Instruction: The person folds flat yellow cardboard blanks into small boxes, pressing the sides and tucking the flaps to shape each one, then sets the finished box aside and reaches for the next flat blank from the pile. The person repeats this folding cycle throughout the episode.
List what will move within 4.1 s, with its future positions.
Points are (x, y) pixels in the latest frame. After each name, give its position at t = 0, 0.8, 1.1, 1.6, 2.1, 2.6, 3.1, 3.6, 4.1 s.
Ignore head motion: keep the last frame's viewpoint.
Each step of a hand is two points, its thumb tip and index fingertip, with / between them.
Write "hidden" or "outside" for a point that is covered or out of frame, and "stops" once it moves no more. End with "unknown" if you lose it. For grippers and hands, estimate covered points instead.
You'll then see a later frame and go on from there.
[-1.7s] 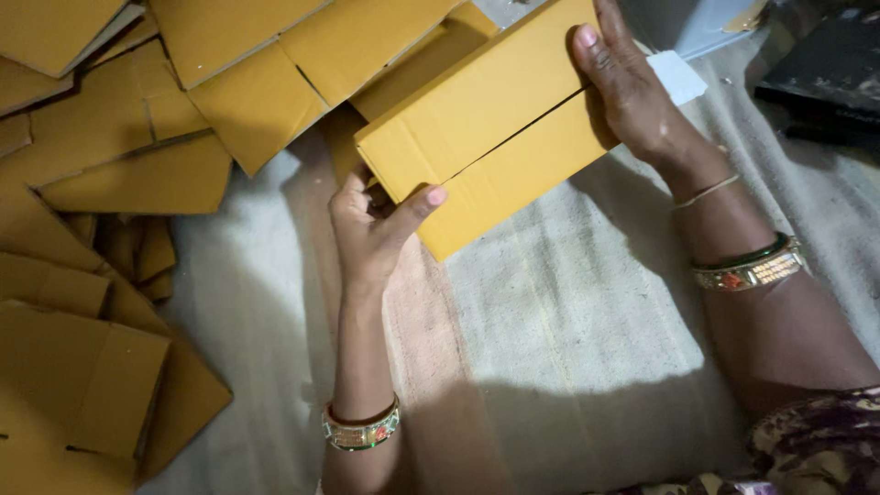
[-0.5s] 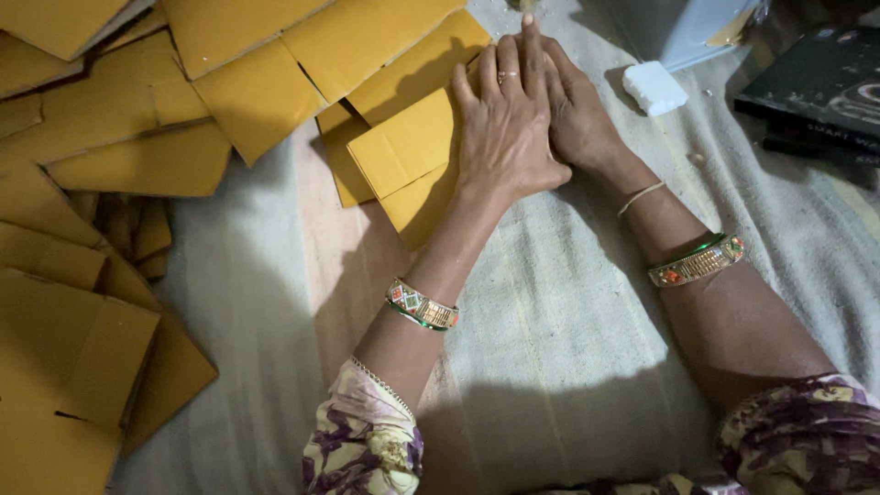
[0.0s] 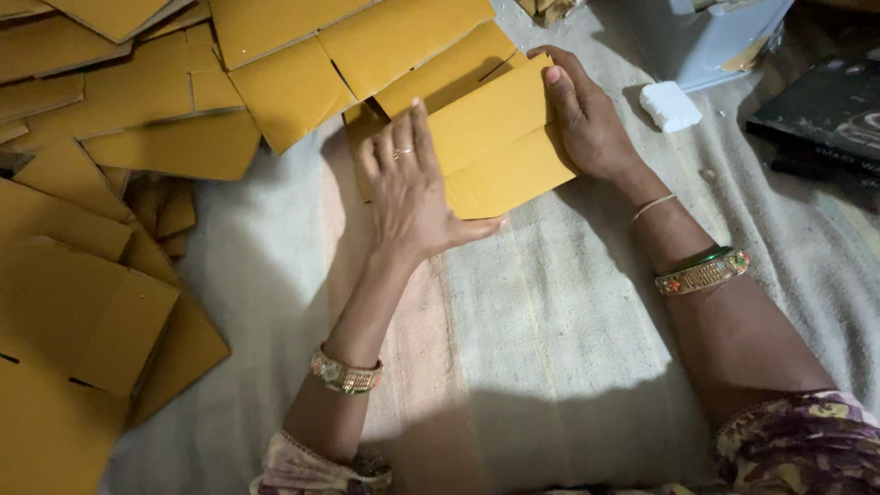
small yellow cardboard box: (484, 148) (500, 161) (512, 155) (493, 161) (532, 146) (508, 158) (517, 165) (506, 144) (467, 137)
left hand: (499, 225)/(410, 102) (476, 205)/(458, 168) (470, 203)/(456, 174) (462, 199)/(438, 161) (493, 230)/(452, 168) (483, 224)/(441, 172) (463, 212)/(480, 199) (523, 248)/(481, 160) (571, 173)/(541, 42)
right hand: (546, 65)/(526, 52) (554, 82)/(559, 29) (440, 183)/(417, 126) (566, 66)/(574, 20) (427, 188)/(427, 171) (608, 28)/(576, 43) (576, 92)/(552, 75) (559, 76)/(553, 56) (556, 71)/(542, 44)

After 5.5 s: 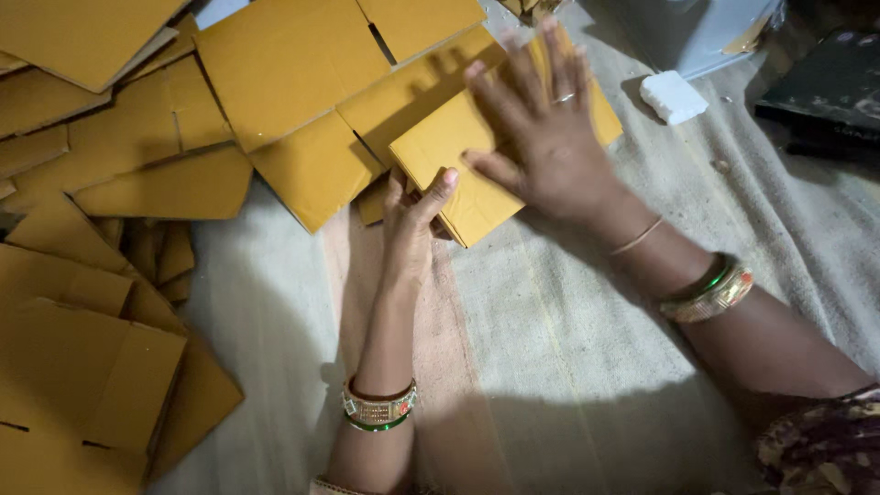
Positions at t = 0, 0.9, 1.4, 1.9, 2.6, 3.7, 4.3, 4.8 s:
small yellow cardboard box: (495, 144) (513, 156) (530, 155) (491, 151) (501, 143) stops
yellow cardboard box blank: (333, 94) (333, 94) (333, 94) (333, 94) (363, 92) (417, 79) (496, 127) (508, 107)
left hand: (450, 173)/(430, 145) (445, 197)/(431, 169) (475, 217)/(448, 176) (441, 198)/(414, 181) (320, 211)/(300, 205) (230, 271)/(239, 264) (448, 274)/(397, 168) (421, 208)/(346, 159)
right hand: (466, 155)/(469, 71) (468, 202)/(431, 163) (468, 206)/(437, 159) (622, 27)/(631, 10) (557, 112)/(567, 73) (654, 28)/(589, 34) (704, 32)/outside (700, 31)/(637, 45)

